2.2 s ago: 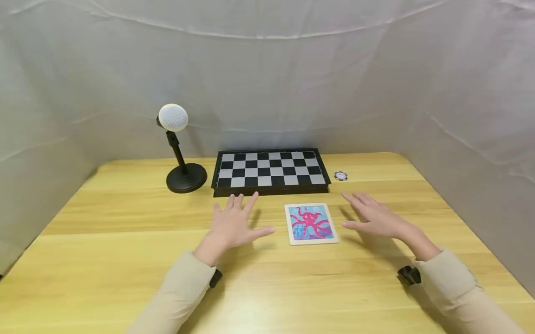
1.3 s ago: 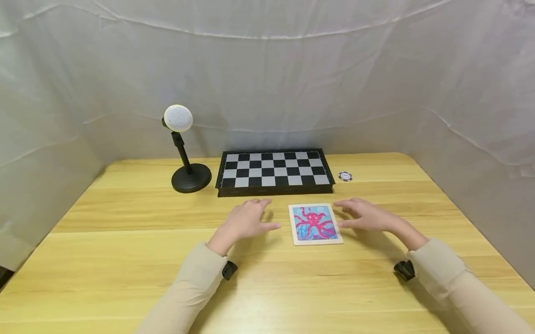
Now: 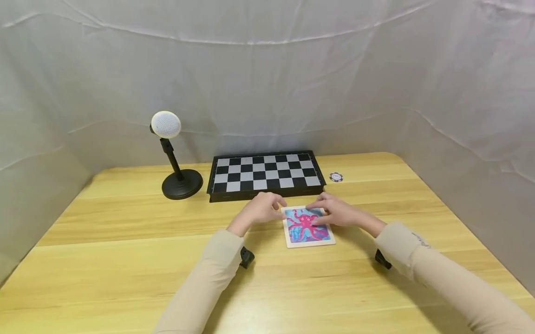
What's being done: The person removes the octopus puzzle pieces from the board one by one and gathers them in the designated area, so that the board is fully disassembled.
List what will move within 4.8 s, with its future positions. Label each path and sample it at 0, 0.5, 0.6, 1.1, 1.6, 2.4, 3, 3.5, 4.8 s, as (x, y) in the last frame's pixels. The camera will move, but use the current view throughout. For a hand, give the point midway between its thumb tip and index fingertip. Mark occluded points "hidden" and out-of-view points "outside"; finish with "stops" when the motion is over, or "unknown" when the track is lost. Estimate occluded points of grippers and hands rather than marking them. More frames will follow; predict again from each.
light blue corner puzzle piece with pink tentacle tips: (292, 214) (292, 214) (292, 214) (292, 214) (292, 214) (291, 212) (291, 212) (282, 209) (245, 211)
left hand: (288, 212) (291, 213) (290, 215) (289, 217) (289, 217) (290, 215) (293, 213) (286, 210) (248, 213)

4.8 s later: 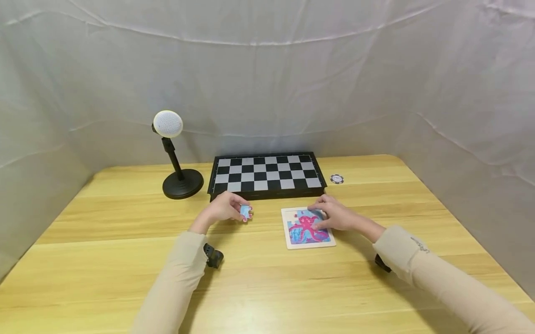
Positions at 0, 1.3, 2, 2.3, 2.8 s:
light blue corner puzzle piece with pink tentacle tips: (246, 212) (234, 214) (234, 218) (234, 218) hidden
left hand: (248, 213) (234, 213) (244, 209) (255, 207) (270, 205)

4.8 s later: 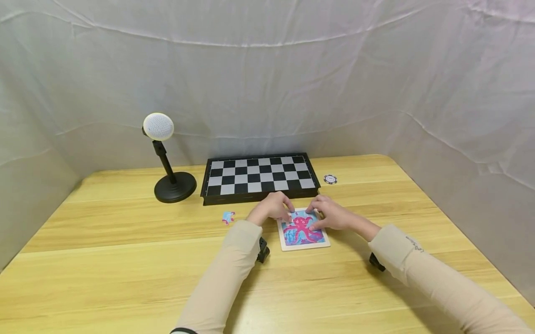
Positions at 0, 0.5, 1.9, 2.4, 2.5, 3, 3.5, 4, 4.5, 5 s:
blue puzzle piece with pink octopus head top: (299, 215) (300, 216) (300, 214) (301, 213) (301, 213) (300, 214) (299, 212) (284, 210) (267, 208) (254, 209)
left hand: (294, 216) (294, 217) (296, 212) (295, 211) (295, 213) (295, 217) (294, 212) (281, 209) (265, 207) (251, 207)

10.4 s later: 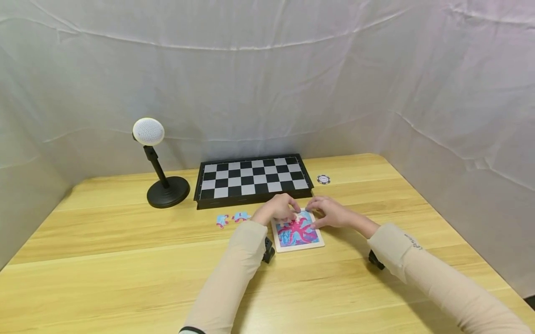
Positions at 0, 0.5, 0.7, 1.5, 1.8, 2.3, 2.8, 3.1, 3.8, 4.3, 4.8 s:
light blue corner puzzle piece with pink edge: (305, 215) (304, 215) (305, 215) (304, 213) (305, 213) (305, 214) (304, 213) (304, 212) (288, 210) (274, 208) (263, 211)
left hand: (299, 215) (300, 216) (300, 216) (300, 212) (300, 211) (302, 209) (301, 210) (300, 209) (287, 205) (272, 203) (261, 205)

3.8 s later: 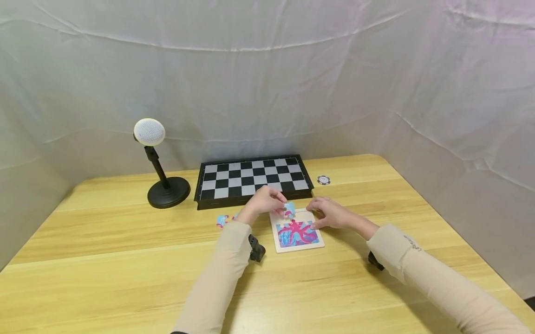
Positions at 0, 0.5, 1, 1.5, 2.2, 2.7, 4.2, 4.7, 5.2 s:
light blue corner puzzle piece with pink edge: (288, 211) (275, 209) (263, 211) (259, 213) (260, 217) (260, 217) hidden hidden hidden
left hand: (287, 205) (272, 203) (261, 205) (257, 209) (257, 210) (267, 212) (282, 231) stops

